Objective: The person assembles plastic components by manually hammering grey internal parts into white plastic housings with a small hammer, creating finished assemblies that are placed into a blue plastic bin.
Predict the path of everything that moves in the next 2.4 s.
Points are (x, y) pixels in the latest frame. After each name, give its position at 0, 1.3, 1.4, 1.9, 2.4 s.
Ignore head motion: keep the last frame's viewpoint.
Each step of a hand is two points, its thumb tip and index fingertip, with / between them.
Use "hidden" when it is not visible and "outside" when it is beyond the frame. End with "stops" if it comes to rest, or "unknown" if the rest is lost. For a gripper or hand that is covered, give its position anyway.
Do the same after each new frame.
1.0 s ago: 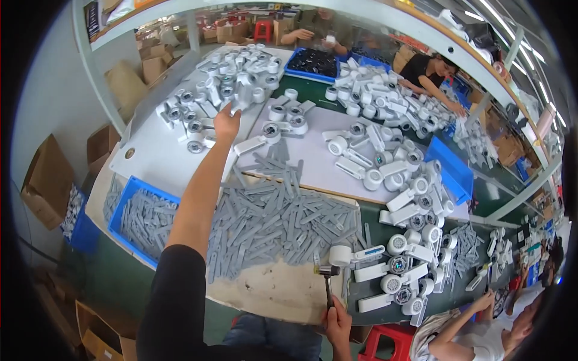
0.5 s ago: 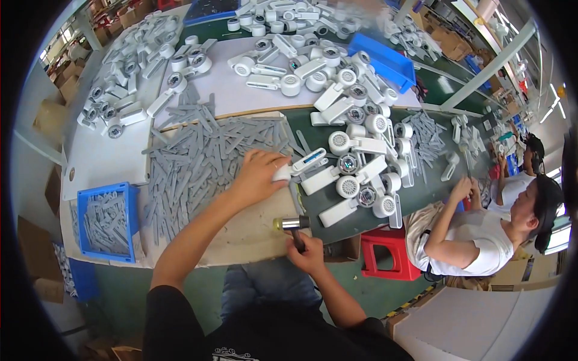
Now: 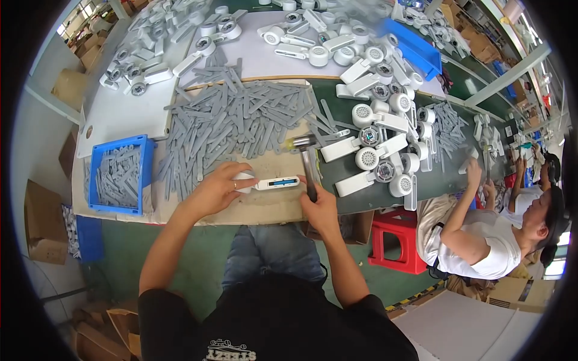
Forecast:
small hammer with black handle and yellow tip: (306, 162) (324, 190) (318, 183) (312, 147) (294, 147)
grey plastic strip: hidden (284, 217) (284, 219) (275, 181) (275, 182)
left hand: (237, 196)/(256, 183) (274, 224)/(282, 212) (270, 223)/(277, 211) (257, 189)/(258, 167) (256, 189)/(263, 182)
right hand: (303, 194)/(302, 177) (297, 223)/(294, 213) (295, 217)/(293, 210) (292, 176)/(293, 176) (290, 182)/(291, 177)

